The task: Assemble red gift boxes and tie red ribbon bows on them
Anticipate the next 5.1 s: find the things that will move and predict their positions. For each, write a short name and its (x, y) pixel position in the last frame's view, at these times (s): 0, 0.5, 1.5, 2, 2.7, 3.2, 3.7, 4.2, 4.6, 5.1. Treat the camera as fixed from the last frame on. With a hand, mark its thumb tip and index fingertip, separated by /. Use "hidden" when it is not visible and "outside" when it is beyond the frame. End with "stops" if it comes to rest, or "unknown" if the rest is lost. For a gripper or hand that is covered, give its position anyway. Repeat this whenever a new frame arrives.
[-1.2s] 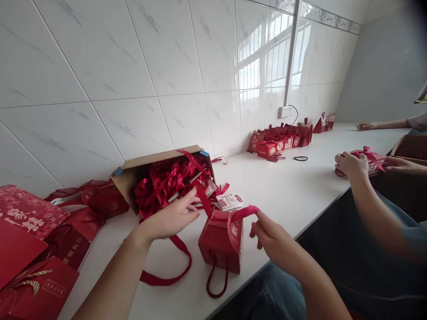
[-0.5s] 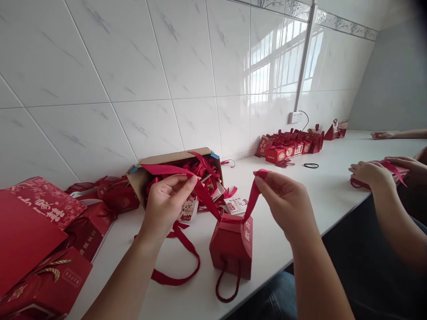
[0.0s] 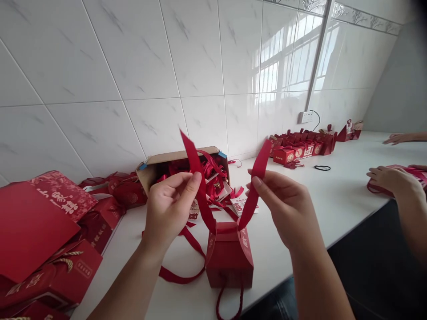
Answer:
small red gift box with cord handle: (230, 256) (229, 256) (230, 256) (228, 257) (228, 256) (229, 256) (230, 253) (230, 253) (233, 243) (243, 247)
red satin ribbon: (244, 219) (223, 183) (226, 206) (220, 199) (226, 228) (227, 227) (229, 237) (229, 235) (233, 227) (242, 225)
left hand: (202, 175)/(204, 187) (222, 192)/(219, 206) (226, 198)/(228, 204) (207, 211)/(214, 205) (154, 224)/(158, 228) (210, 230)/(211, 225) (205, 241)/(197, 242) (199, 238)/(193, 235) (208, 228)/(206, 230) (234, 233)/(232, 222)
right hand: (254, 179)/(247, 175) (223, 193)/(216, 193) (238, 200)/(221, 202) (239, 192)/(225, 195) (285, 225)/(292, 238) (246, 226)/(243, 226) (250, 233)/(256, 239) (255, 234)/(262, 239) (253, 224)/(261, 242) (250, 220)/(244, 228)

